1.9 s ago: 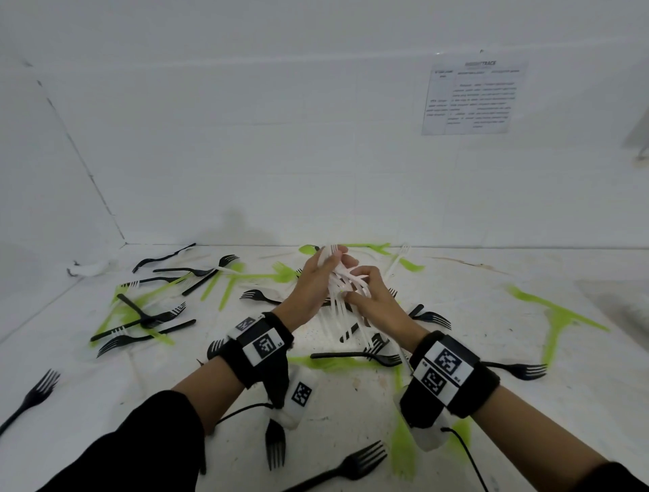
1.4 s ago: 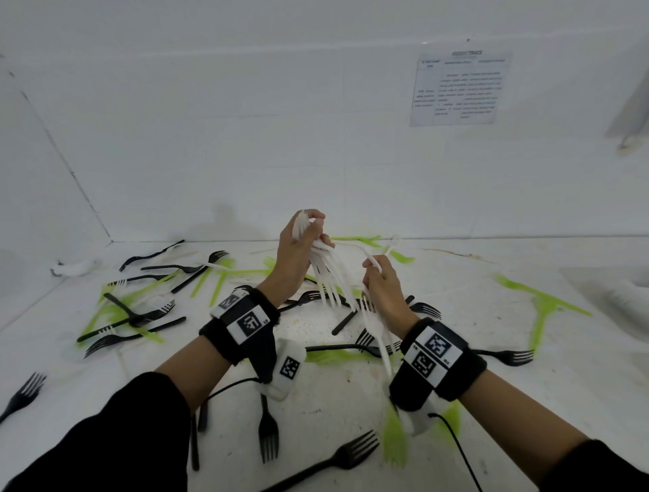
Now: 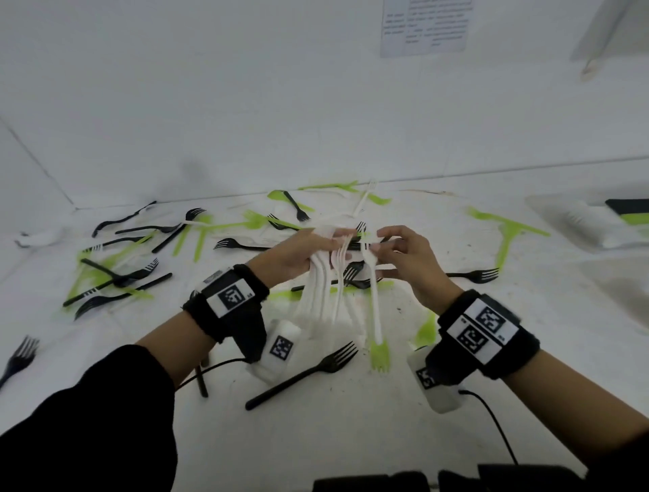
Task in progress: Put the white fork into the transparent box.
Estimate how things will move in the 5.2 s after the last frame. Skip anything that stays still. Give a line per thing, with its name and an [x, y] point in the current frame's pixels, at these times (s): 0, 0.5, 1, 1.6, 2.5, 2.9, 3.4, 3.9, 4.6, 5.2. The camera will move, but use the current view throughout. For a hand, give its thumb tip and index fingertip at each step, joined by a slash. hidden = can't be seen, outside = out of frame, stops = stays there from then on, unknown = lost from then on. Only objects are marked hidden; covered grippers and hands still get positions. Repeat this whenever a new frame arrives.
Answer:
bunch of white forks: [323, 281] [316, 273] [305, 267] [307, 262] [300, 243] [407, 250] outside outside outside outside
left hand: [343, 244]/[357, 234] [326, 203]/[337, 226] [305, 212]/[306, 220] [304, 212]/[301, 224] [292, 230]/[294, 221] [393, 237]/[397, 227] outside outside outside outside
right hand: [371, 244]/[375, 240] [322, 242]/[331, 238] [299, 252]/[303, 241] [299, 251]/[307, 250] [311, 251]/[309, 255] [416, 263]/[415, 263] outside outside outside outside

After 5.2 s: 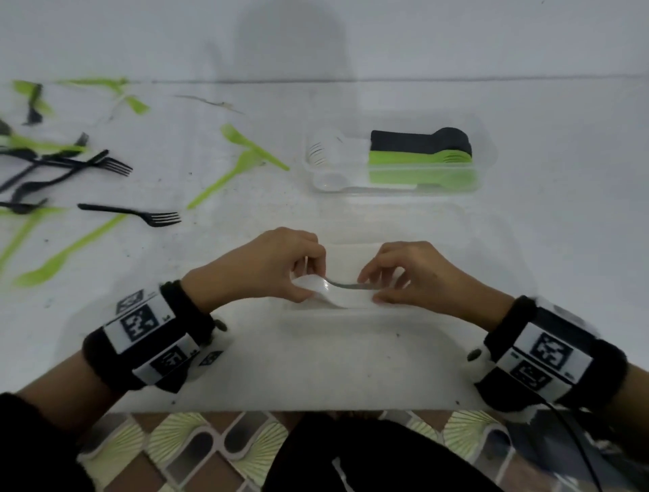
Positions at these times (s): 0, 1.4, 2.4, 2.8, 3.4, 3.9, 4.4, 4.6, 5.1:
bunch of white forks: [340, 293] [356, 283] hidden hidden hidden hidden hidden hidden hidden
bunch of white forks: hidden hidden hidden hidden hidden hidden outside outside [19, 97]
white plastic fork: [106, 101] [106, 101] [106, 101] [106, 101] [106, 101] [106, 101] [106, 101] [126, 96] [106, 61]
left hand: [313, 297]/[319, 282] [321, 288]/[340, 265] outside outside outside outside outside outside [37, 115]/[32, 100]
right hand: [371, 300]/[358, 283] [375, 287]/[366, 256] outside outside outside [62, 105]/[71, 112] [89, 88]/[120, 95] [105, 107]/[139, 104] [96, 56]/[99, 54]

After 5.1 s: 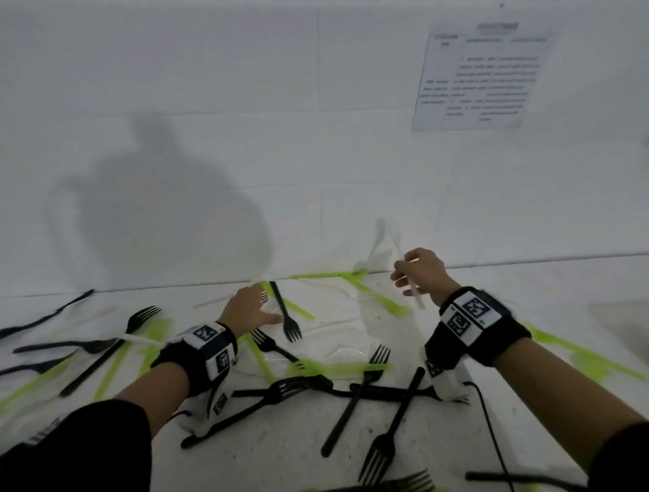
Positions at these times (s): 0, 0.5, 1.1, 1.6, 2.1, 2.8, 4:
bunch of white forks: [261, 297] [252, 262] [256, 240] [256, 271] [257, 274] [314, 278] [346, 338]
white plastic fork: [405, 268] [368, 280] [371, 287] [374, 283] [392, 266] [380, 303] [478, 238]
left hand: [283, 317]/[265, 297] [248, 263]/[264, 265] [260, 242]/[270, 245] [263, 282]/[261, 267] [257, 274]/[254, 279] [312, 290]/[324, 280] [349, 350]/[346, 333]
right hand: [395, 263]/[401, 262] [362, 293]/[366, 292] [370, 301]/[376, 298] [370, 294]/[374, 287] [389, 264]/[394, 272] [362, 330]/[376, 319] [449, 243]/[448, 250]

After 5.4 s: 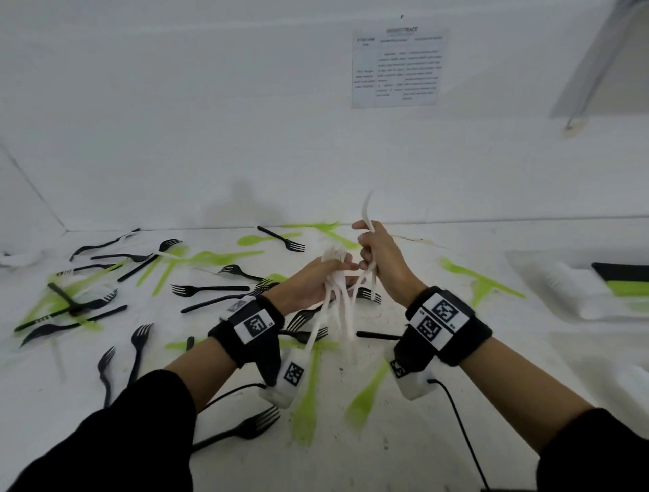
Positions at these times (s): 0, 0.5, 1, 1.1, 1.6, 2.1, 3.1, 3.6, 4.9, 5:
bunch of white forks: [337, 292] [333, 291] [331, 288] [330, 287] [332, 290] [324, 289] [330, 281] [327, 285] [334, 279] [351, 283]
left hand: [355, 265]/[354, 264] [361, 261]/[359, 262] [329, 242]/[334, 251] [329, 243]/[334, 255] [333, 246]/[343, 250] [318, 235]/[338, 248] [308, 235]/[326, 236] [310, 246]/[323, 246] [329, 258]/[331, 252] [341, 264]/[344, 257]
right hand: [361, 237]/[353, 231] [360, 224]/[346, 228] [349, 258]/[340, 245] [343, 264]/[337, 253] [326, 272]/[343, 270] [324, 271]/[320, 284] [328, 270]/[331, 279] [330, 278]/[324, 288] [340, 288]/[340, 292] [355, 293]/[357, 292]

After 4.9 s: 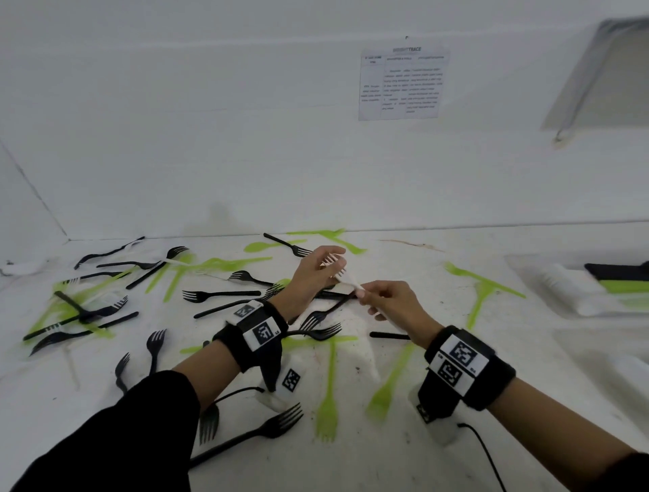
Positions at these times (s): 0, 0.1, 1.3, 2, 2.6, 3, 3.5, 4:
bunch of white forks: [349, 281] [366, 284] outside outside outside outside outside outside
left hand: [343, 260]/[346, 255] [356, 266]/[358, 260] outside outside outside outside outside outside
right hand: [355, 289]/[355, 293] [371, 294]/[372, 293] outside outside outside outside outside outside

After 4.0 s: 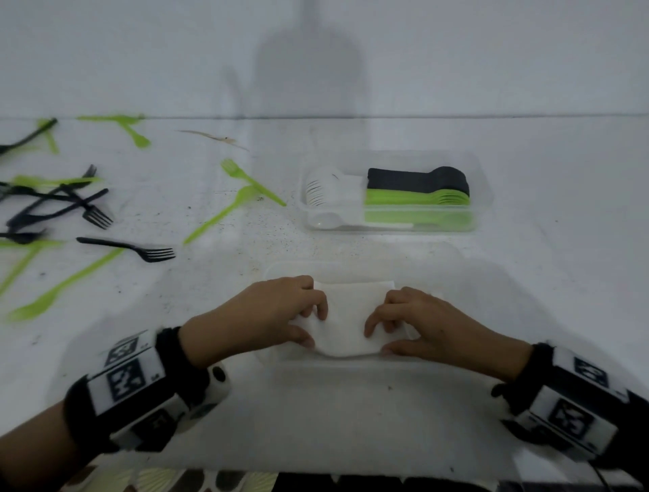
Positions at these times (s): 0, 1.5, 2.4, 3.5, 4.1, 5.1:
left hand: [320, 340]/[328, 316] outside outside outside outside outside
right hand: [376, 349]/[361, 333] outside outside outside outside outside

